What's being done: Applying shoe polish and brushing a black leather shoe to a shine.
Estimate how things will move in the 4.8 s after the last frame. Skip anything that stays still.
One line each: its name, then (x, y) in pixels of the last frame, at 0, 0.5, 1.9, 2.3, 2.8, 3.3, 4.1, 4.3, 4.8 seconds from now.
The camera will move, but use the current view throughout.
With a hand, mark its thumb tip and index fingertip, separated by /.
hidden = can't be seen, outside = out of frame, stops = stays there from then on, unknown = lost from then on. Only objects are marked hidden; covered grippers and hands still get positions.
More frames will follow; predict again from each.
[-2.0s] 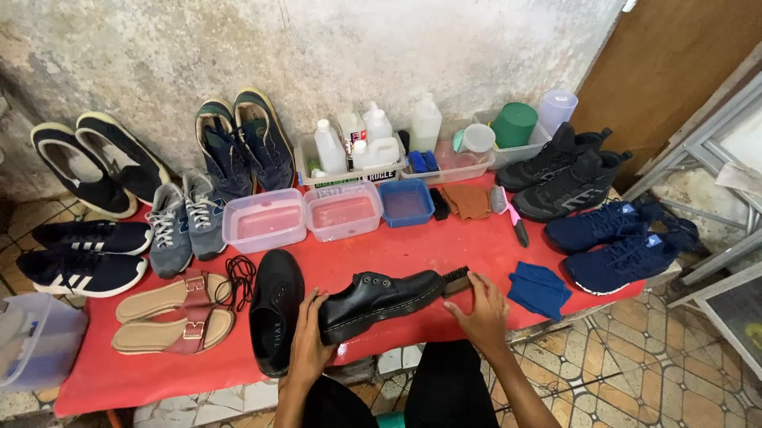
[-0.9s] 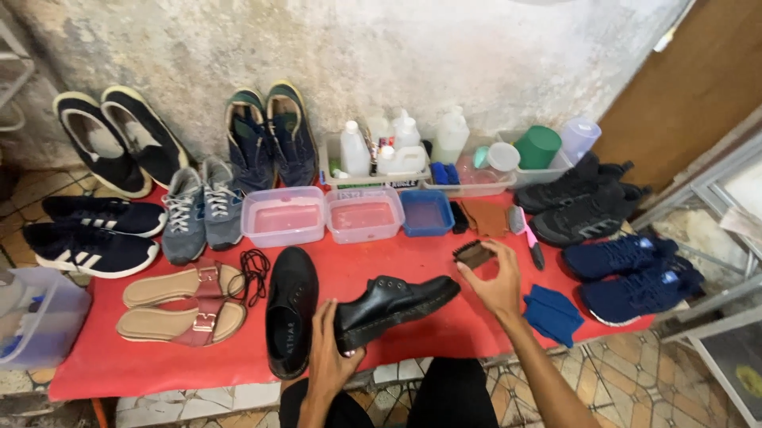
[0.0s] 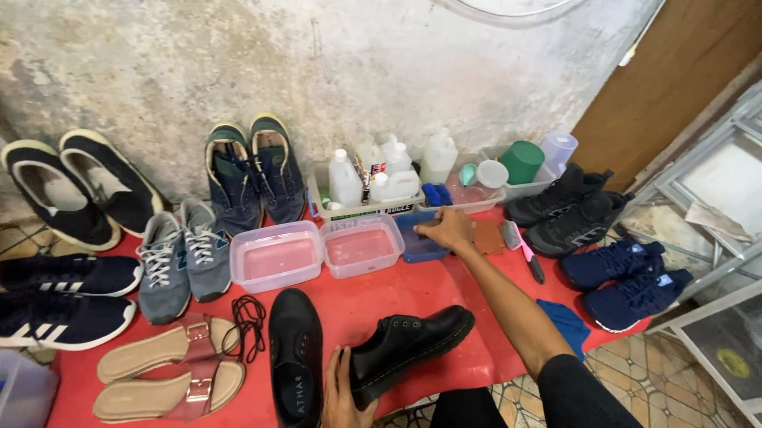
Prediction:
black leather shoe: (407, 348) (408, 347) (405, 349) (403, 350) (406, 347) (388, 350) (381, 359) (381, 360) (395, 349)
wooden shoe brush: (426, 226) (420, 235) (369, 238) (364, 240) (384, 238) (405, 307) (389, 342) (384, 350) (444, 308)
left hand: (374, 400)/(346, 349) (372, 402)/(347, 350) (377, 399)/(348, 347) (374, 394)/(347, 347) (370, 400)/(347, 347) (384, 388)/(345, 353) stops
right hand: (415, 227)/(437, 221) (408, 237)/(430, 227) (358, 246)/(376, 233) (356, 247)/(375, 237) (370, 240)/(386, 237) (387, 320)/(409, 296) (367, 359)/(392, 325) (364, 367)/(386, 330) (429, 312)/(444, 292)

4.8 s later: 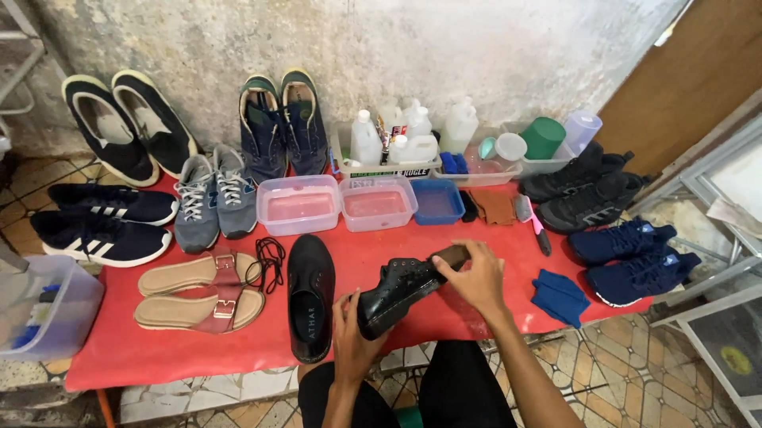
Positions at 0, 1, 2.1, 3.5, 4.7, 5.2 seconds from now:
black leather shoe: (401, 291) (407, 294) (408, 294) (408, 300) (416, 298) (414, 295)
wooden shoe brush: (450, 258) (444, 276) (437, 284) (429, 286) (419, 301) (429, 297)
left hand: (391, 324)/(358, 290) (390, 332)/(371, 296) (393, 336)/(373, 298) (395, 337)/(381, 298) (399, 327)/(370, 296) (409, 334)/(378, 298)
right hand: (436, 259)/(451, 245) (427, 291)/(451, 261) (420, 302)/(439, 268) (414, 304)/(433, 268) (398, 316)/(423, 286) (408, 312)/(435, 283)

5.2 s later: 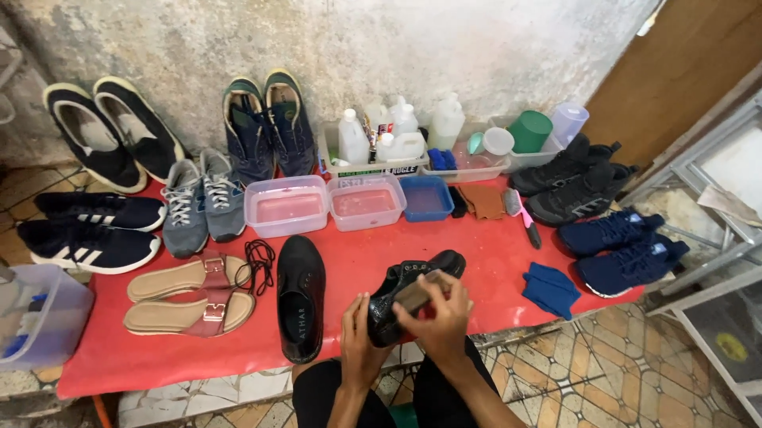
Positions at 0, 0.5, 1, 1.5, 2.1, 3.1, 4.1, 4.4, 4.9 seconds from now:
wooden shoe brush: (416, 294) (428, 285) (439, 273) (436, 280) (462, 259) (439, 282) stops
left hand: (398, 330)/(366, 296) (393, 330)/(363, 294) (388, 334)/(365, 297) (386, 337)/(371, 297) stops
right hand: (395, 309)/(421, 279) (406, 303)/(431, 272) (420, 293)/(437, 263) (422, 297)/(430, 264) (445, 275)/(465, 243) (424, 303)/(438, 268) (422, 304)/(436, 272) (426, 307)/(439, 272) (429, 302)/(441, 270)

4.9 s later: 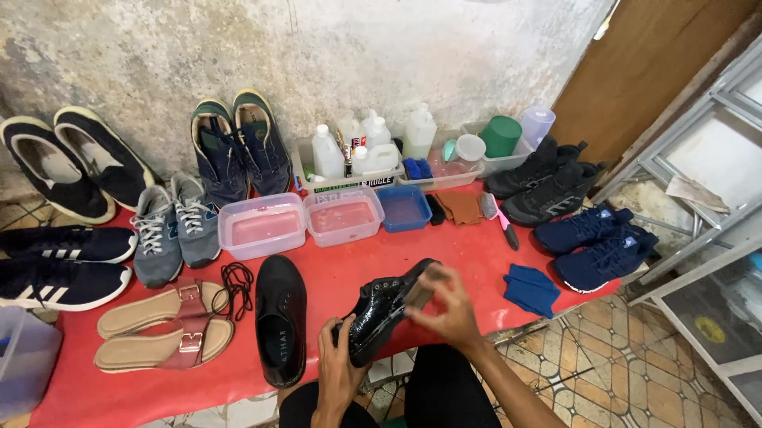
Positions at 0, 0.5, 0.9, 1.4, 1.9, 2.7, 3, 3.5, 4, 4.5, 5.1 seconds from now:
wooden shoe brush: (420, 291) (419, 293) (422, 292) (421, 296) (407, 311) (401, 315) (401, 316) (412, 304) (416, 301) (405, 319) (403, 320)
left hand: (368, 354)/(354, 315) (368, 355)/(355, 315) (370, 353)/(352, 314) (370, 356)/(354, 316) (371, 356)/(352, 316) (373, 351)/(352, 315) (369, 355)/(352, 316) (367, 357)/(354, 317) (374, 352)/(354, 317) (386, 350)/(357, 319) (361, 284)/(353, 311)
right hand: (409, 313)/(419, 280) (402, 312)/(416, 285) (406, 309)/(413, 293) (407, 323)/(421, 283) (393, 339)/(400, 302) (386, 345)/(393, 310) (389, 349)/(397, 310) (395, 323)/(411, 294) (399, 320)/(416, 291) (386, 345)/(401, 310) (383, 344)/(399, 312)

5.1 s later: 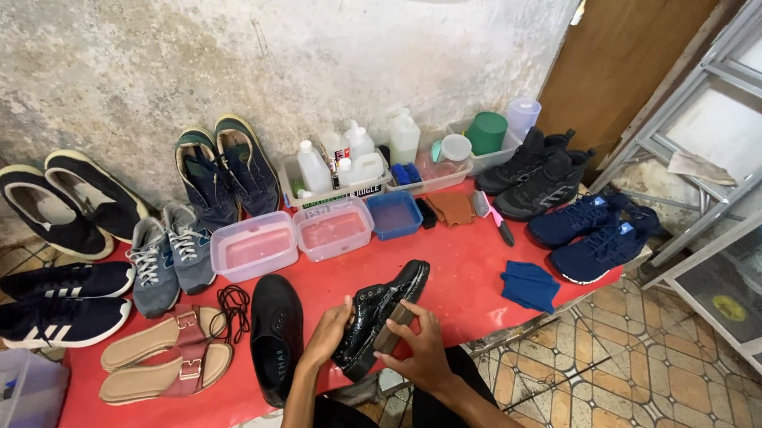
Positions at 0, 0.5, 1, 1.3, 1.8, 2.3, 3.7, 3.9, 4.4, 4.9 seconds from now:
black leather shoe: (379, 314) (379, 314) (379, 309) (379, 314) (379, 320) (379, 320) (377, 329) stops
wooden shoe brush: (393, 329) (393, 330) (393, 326) (397, 311) (406, 300) (409, 307) (384, 333) (385, 330) (387, 328) (392, 325)
left hand: (349, 296)/(344, 324) (352, 299)/(342, 321) (382, 374)/(349, 315) (371, 376)/(347, 328) (369, 376)/(351, 333) (364, 379)/(349, 334) (360, 381)/(359, 337) (359, 383)/(358, 338) (359, 379)/(358, 337) (362, 377)/(357, 336)
right hand: (376, 355)/(387, 322) (376, 354)/(387, 321) (375, 352)/(388, 321) (380, 334)/(394, 299) (393, 323)/(400, 293) (391, 326)/(405, 298) (385, 368)/(373, 331) (385, 360)/(374, 324) (384, 356)/(378, 318) (384, 354)/(381, 315)

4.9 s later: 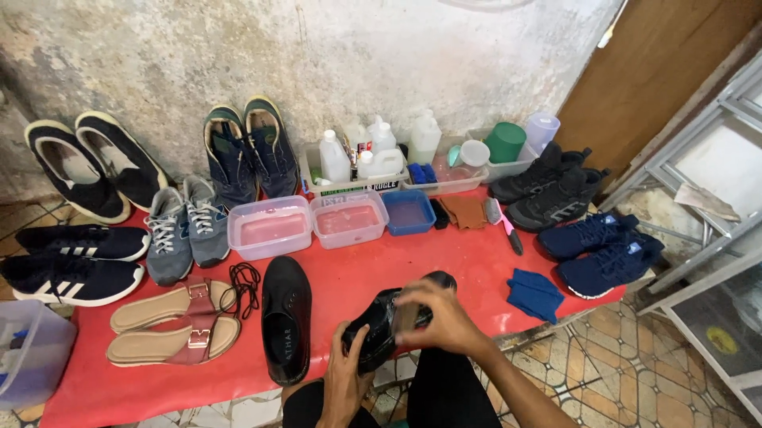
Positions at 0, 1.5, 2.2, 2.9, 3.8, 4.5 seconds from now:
black leather shoe: (387, 319) (378, 297) (378, 296) (381, 299) stops
wooden shoe brush: (406, 315) (383, 292) (407, 268) (412, 274) (414, 284) (417, 289)
left hand: (369, 364)/(368, 324) (365, 343)/(348, 297) stops
right hand: (397, 342)/(395, 305) (370, 314)/(374, 281) (393, 287)/(402, 260) (396, 286)/(405, 269) (398, 307)/(405, 274) (399, 312)/(408, 278)

